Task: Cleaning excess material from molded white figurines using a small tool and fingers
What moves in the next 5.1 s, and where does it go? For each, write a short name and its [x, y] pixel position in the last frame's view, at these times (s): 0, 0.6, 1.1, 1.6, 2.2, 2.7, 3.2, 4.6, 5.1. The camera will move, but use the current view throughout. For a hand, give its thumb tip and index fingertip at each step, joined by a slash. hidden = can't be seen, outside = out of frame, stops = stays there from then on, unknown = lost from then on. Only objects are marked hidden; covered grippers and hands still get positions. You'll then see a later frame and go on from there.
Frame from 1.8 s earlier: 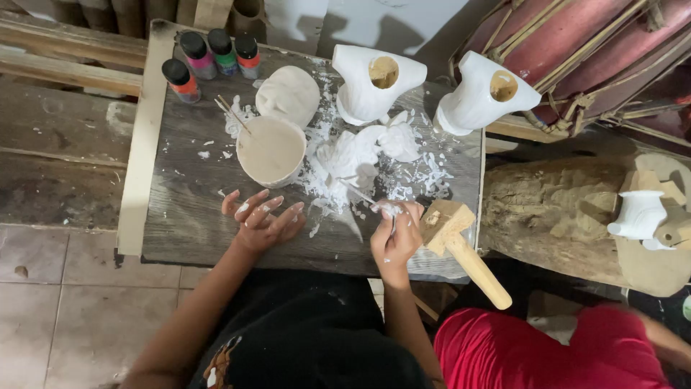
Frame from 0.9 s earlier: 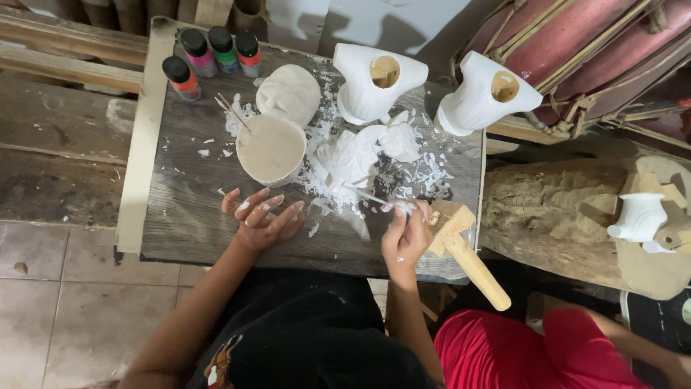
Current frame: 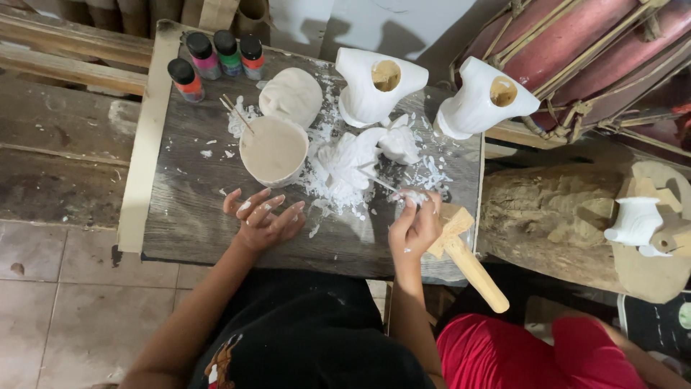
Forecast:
plastic cup of beige liquid: [274, 151] [274, 151] [274, 151] [274, 151] [274, 151] [274, 151] [274, 151] [301, 183] [308, 188]
thin white-coated brush tool: [382, 184] [379, 189] [369, 195] [386, 195] [397, 194] [388, 204] [411, 193] [370, 194] [334, 231]
left hand: [301, 207]/[302, 207] [305, 208]/[303, 207] [306, 206]/[304, 204] [305, 208]/[301, 206] [302, 209]/[299, 206] [304, 210]/[304, 208] [303, 207]/[303, 208] [320, 207]/[267, 185] [323, 211]/[290, 203]
right hand: [412, 197]/[401, 197] [410, 203]/[402, 204] [397, 208]/[388, 210] [418, 212]/[409, 213] [430, 207]/[420, 209] [421, 217]/[410, 220] [454, 219]/[443, 214] [418, 215]/[416, 212] [334, 206]/[335, 207]

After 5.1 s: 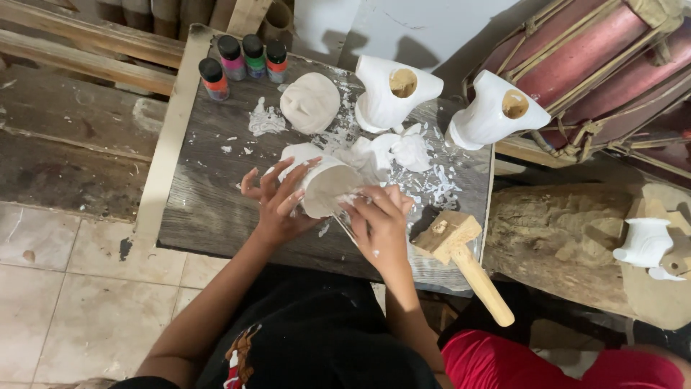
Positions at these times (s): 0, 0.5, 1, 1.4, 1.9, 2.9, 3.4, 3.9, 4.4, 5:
plastic cup of beige liquid: [323, 185] [312, 167] [293, 146] stops
thin white-coated brush tool: [345, 227] [393, 181] [411, 172] [407, 172] [402, 179] [370, 176] [386, 180] [399, 166] [387, 170] [392, 160]
left hand: [335, 209]/[306, 195] [329, 191]/[280, 166] [317, 171]/[246, 142] [319, 186]/[249, 159] [320, 186]/[250, 155] [316, 185]/[248, 157] stops
right hand: [346, 203]/[348, 204] [434, 192]/[429, 192] [451, 185]/[446, 183] [440, 181]/[432, 182] [429, 196]/[422, 198] [393, 193]/[388, 192] [415, 198]/[411, 204] [425, 191]/[420, 190] [407, 189]/[402, 189] [416, 182]/[410, 180]

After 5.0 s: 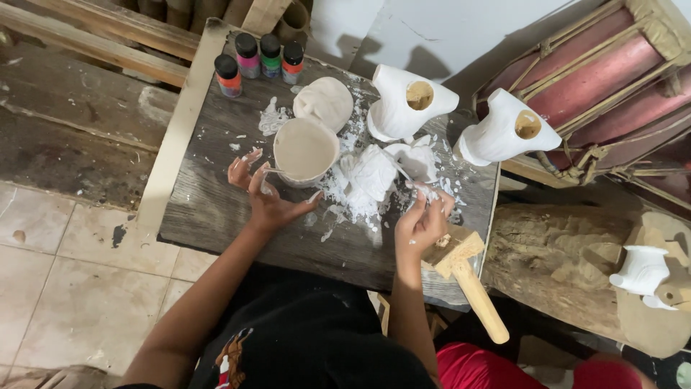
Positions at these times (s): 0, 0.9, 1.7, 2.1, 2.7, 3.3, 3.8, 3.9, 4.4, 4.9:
thin white-coated brush tool: [401, 171] [373, 191] [388, 199] [397, 196] [406, 176] [390, 203] [405, 194] [408, 187] [409, 174] [408, 203]
left hand: [322, 187]/[260, 157] [325, 189]/[257, 161] [323, 190]/[256, 162] [322, 193]/[260, 171] [320, 192]/[262, 173] [320, 193]/[262, 172] [320, 191]/[262, 167] [324, 192]/[261, 166] [327, 191]/[262, 164] [326, 197]/[265, 175]
right hand: [423, 195]/[417, 193] [387, 205]/[380, 202] [413, 222]/[407, 218] [420, 218]/[415, 215] [426, 201]/[421, 198] [413, 230]/[408, 227] [432, 213]/[422, 211] [436, 207]/[426, 206] [434, 198]/[429, 199] [436, 229]/[428, 230]

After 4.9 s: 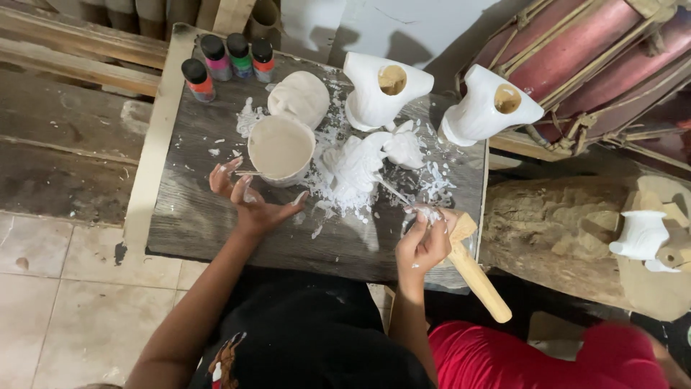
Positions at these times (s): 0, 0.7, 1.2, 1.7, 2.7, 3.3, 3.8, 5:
thin white-coated brush tool: [393, 190] [333, 169] hidden hidden hidden hidden hidden hidden
white carved wing-shaped figurine piece: [356, 161] [356, 161] [356, 161] [356, 161] [356, 161] [369, 177] [391, 184] [455, 176]
left hand: [310, 193]/[242, 176] [321, 245]/[329, 234] [325, 218]/[330, 206] [303, 192]/[320, 195] [290, 181]/[322, 189] [292, 181]/[322, 180] [306, 193]/[319, 164] [398, 189]/[386, 161]
right hand: [423, 214]/[415, 216] [372, 189]/[370, 184] [416, 162]/[414, 153] [410, 150]/[403, 135] [406, 156]/[400, 146] [417, 214]/[403, 213] [416, 244]/[433, 226] [489, 222]/[505, 202]

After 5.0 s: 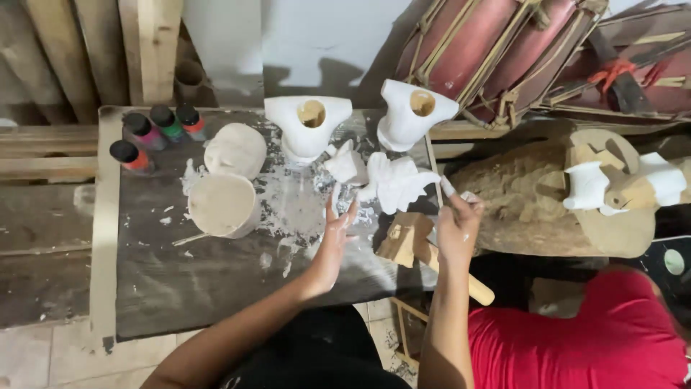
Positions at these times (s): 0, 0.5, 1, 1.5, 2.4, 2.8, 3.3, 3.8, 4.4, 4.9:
white carved wing-shaped figurine piece: [397, 182] [412, 175] [408, 180] stops
small white figurine head: [345, 165] [345, 165] [345, 165] [345, 165] [348, 164] [346, 164] [346, 166] [346, 166] [343, 169] [330, 188]
left hand: [345, 210]/[331, 184] [369, 193]/[353, 173] [380, 210]/[363, 172] [337, 209]/[325, 189] [316, 188]/[321, 181] [317, 185]/[328, 181] [310, 180]/[334, 181] [308, 180]/[325, 176] [302, 185]/[323, 182] [275, 219]/[306, 208]
right hand: [444, 214]/[453, 191] [452, 200]/[453, 180] [447, 195]/[446, 189] [429, 198]/[434, 183] [362, 148]/[359, 138] [359, 145]/[359, 143] [358, 147]/[359, 143] [357, 142]/[358, 139] [352, 137]/[348, 135] [348, 151]/[355, 164]

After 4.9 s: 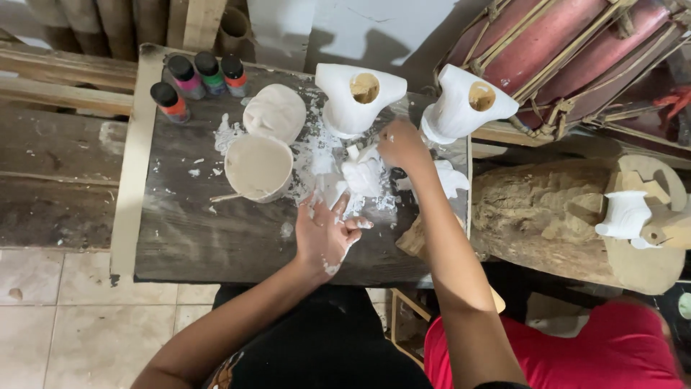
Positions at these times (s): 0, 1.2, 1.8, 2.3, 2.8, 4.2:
small white figurine head: [362, 173] [343, 183] stops
left hand: [308, 195]/[339, 189] [293, 197]/[318, 190] [303, 186]/[306, 177] [305, 193]/[311, 184] [351, 222]/[344, 184] [327, 210]/[329, 207]
right hand: [387, 138]/[392, 153] [388, 161]/[384, 180] [391, 161]/[385, 176] [450, 167]/[446, 159] [438, 185]/[426, 186] [267, 171]/[288, 179]

